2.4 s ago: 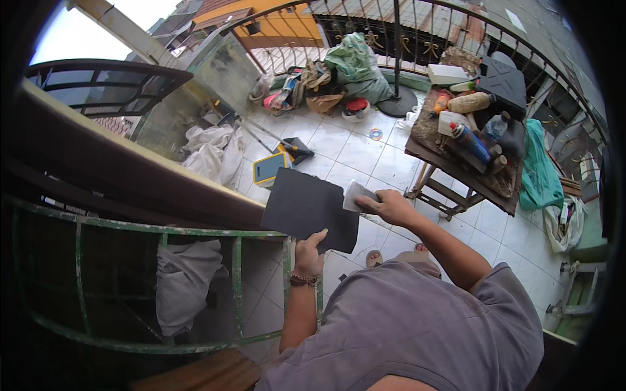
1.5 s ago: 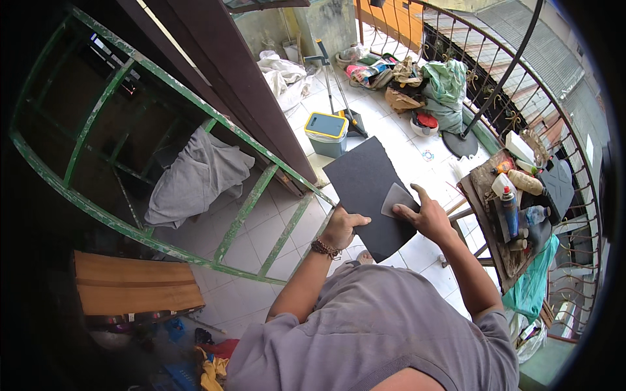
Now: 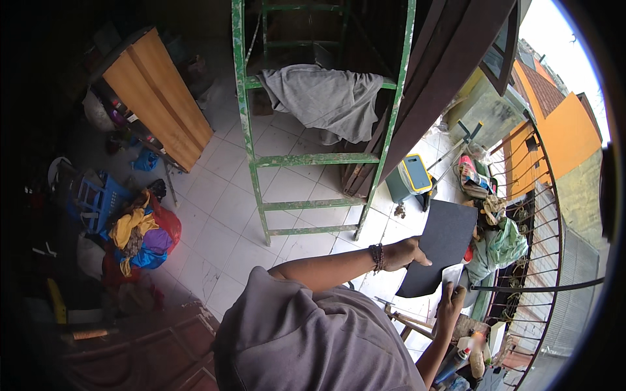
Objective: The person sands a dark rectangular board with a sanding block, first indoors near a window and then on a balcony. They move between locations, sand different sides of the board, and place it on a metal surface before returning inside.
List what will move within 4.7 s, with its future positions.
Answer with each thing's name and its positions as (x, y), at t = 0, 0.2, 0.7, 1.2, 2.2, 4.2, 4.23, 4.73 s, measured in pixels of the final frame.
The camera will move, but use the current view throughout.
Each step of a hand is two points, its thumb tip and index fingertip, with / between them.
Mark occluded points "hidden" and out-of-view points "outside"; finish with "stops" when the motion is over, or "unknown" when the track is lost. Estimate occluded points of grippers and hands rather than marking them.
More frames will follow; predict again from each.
black sandpaper sheet: (441, 244) (435, 239) (432, 230) (429, 241) (433, 241) (448, 252) (449, 252) (441, 243)
metal putty scraper: (451, 278) (446, 269) (447, 263) (440, 270) (448, 275) (451, 288) (463, 285) (460, 272)
left hand: (428, 263)/(435, 249) (426, 259)/(433, 255) (419, 234)/(428, 243) (410, 240)/(415, 252) (409, 238)/(425, 242) (429, 243)/(441, 248) (429, 243)/(441, 247) (420, 237)/(435, 239)
right hand: (448, 281)/(450, 288) (445, 271)/(452, 276) (446, 266)/(461, 267) (437, 274)/(461, 273) (447, 273)/(464, 280) (451, 288)/(462, 300) (451, 287)/(462, 299) (455, 271)/(472, 283)

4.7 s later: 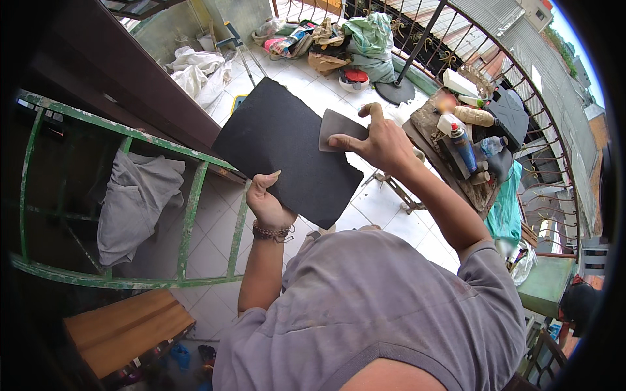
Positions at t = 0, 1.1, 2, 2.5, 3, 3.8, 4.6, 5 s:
black sandpaper sheet: (288, 152) (261, 237) (315, 368) outside (313, 390) outside outside (307, 367)
metal putty scraper: (339, 133) (280, 246) (322, 355) outside (322, 390) (328, 390) (335, 390) (325, 353)
left hand: (267, 179)/(282, 157) (282, 255)/(267, 240) (315, 376)/(313, 363) outside outside outside outside (296, 385)/(295, 369)
right hand: (330, 146)/(367, 117) (291, 234)/(264, 219) (326, 351)/(311, 350) outside/(312, 390) (336, 390)/(319, 386) (339, 387)/(322, 389) (342, 387)/(324, 377) (342, 357)/(321, 341)

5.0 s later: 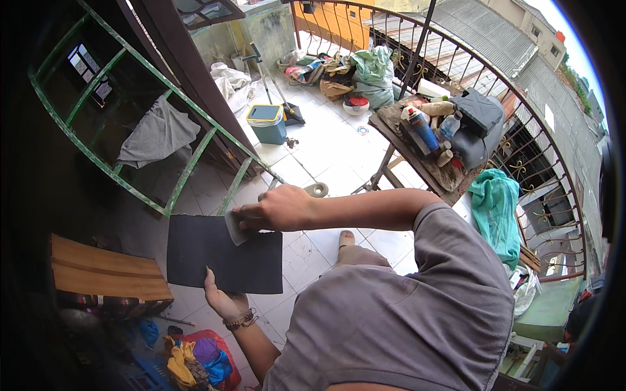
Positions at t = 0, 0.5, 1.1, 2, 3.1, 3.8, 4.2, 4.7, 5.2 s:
black sandpaper sheet: (224, 254) (250, 153) (288, 83) (281, 43) (283, 36) (281, 40) (280, 42) (259, 53) (236, 74)
metal putty scraper: (239, 227) (276, 137) (311, 72) (295, 39) (292, 30) (288, 31) (289, 36) (272, 45) (251, 66)
left hand: (206, 269)/(214, 253) (231, 160)/(239, 151) (275, 84)/(281, 82) (272, 43)/(277, 44) (276, 35)/(278, 37) (275, 38)/(275, 41) (273, 40)/(274, 42) (249, 53)/(252, 54) (225, 77)/(230, 75)
right hand: (252, 235)/(240, 217) (286, 133)/(278, 124) (315, 78)/(311, 72) (298, 39)/(298, 37) (296, 28)/(291, 29) (292, 30)/(288, 32) (293, 33)/(287, 35) (276, 41)/(271, 42) (257, 61)/(251, 61)

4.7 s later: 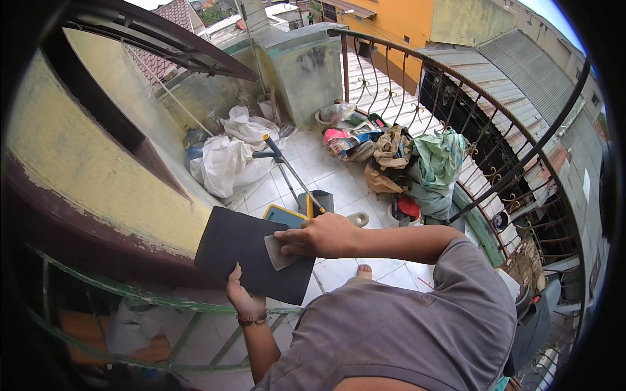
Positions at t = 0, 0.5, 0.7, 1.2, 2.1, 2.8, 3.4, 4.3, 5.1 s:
black sandpaper sheet: (254, 254) (215, 304) (210, 309) (211, 316) (201, 320) (196, 317) (188, 314) (182, 311) (186, 306)
metal putty scraper: (279, 250) (237, 307) (228, 304) (219, 304) (227, 322) (228, 330) (223, 310) (222, 325) (226, 318)
left hand: (234, 265)/(242, 250) (198, 313)/(206, 298) (193, 319)/(201, 304) (195, 326)/(201, 312) (179, 335)/(189, 313) (209, 342)/(208, 324) (203, 339)/(202, 320) (202, 336)/(198, 318) (201, 334)/(197, 316)
right hand: (289, 245)/(281, 228) (245, 304)/(238, 285) (236, 308)/(229, 289) (232, 310)/(218, 289) (228, 343)/(228, 302) (236, 338)/(230, 308) (234, 331)/(231, 301) (231, 338)/(226, 309) (236, 336)/(231, 307)

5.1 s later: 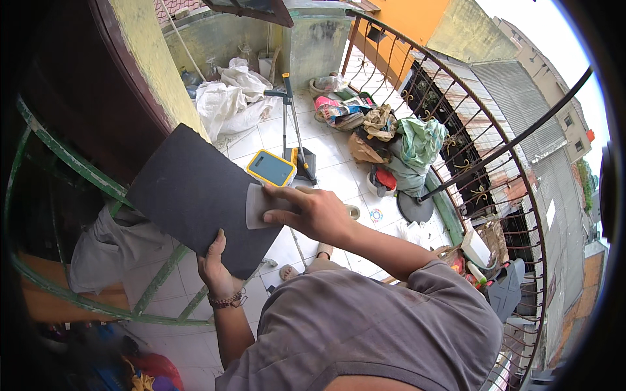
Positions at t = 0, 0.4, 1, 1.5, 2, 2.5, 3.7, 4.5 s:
black sandpaper sheet: (203, 199) (209, 205) (211, 209) (210, 204) (213, 192) (210, 196) (217, 199) (223, 196)
metal putty scraper: (261, 207) (264, 221) (265, 198) (281, 187) (271, 218) (267, 219) (282, 196) (281, 204)
left hand: (219, 235)/(211, 217) (221, 238)/(215, 219) (221, 240)/(219, 223) (219, 234)/(215, 217) (224, 235)/(218, 216) (224, 237)/(215, 218) (232, 243)/(223, 222) (236, 238)/(231, 221)
right hand: (271, 230)/(268, 195) (276, 235)/(273, 205) (270, 221)/(268, 194) (294, 213)/(287, 177) (282, 204)/(295, 211) (275, 204)/(294, 213) (287, 195)/(302, 207) (289, 191)/(304, 208)

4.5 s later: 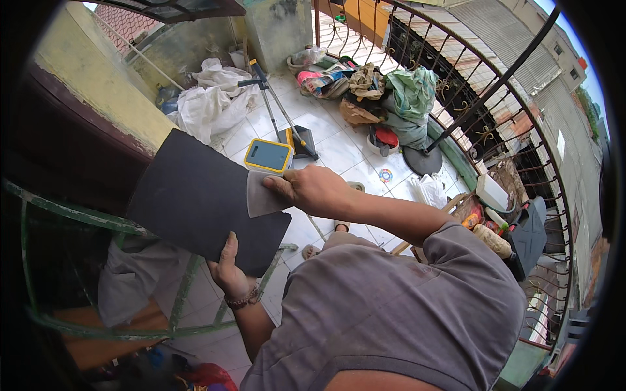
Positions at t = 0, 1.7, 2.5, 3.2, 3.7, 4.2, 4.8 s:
black sandpaper sheet: (207, 201) (200, 217) (199, 218) (198, 210) (201, 191) (208, 184) (190, 180)
metal putty scraper: (265, 194) (269, 219) (260, 191) (261, 214) (262, 189) (261, 181) (235, 150)
left hand: (229, 239)/(223, 222) (226, 244)/(217, 230) (227, 245)/(217, 233) (226, 235)/(212, 223) (227, 211)/(223, 205) (227, 208)/(225, 198) (215, 194)/(208, 191)
right hand: (267, 179)/(292, 191) (264, 200)/(295, 206) (261, 189)/(284, 197) (256, 195)/(286, 205) (257, 171)/(286, 179) (253, 166)/(285, 171) (233, 144)/(258, 153)

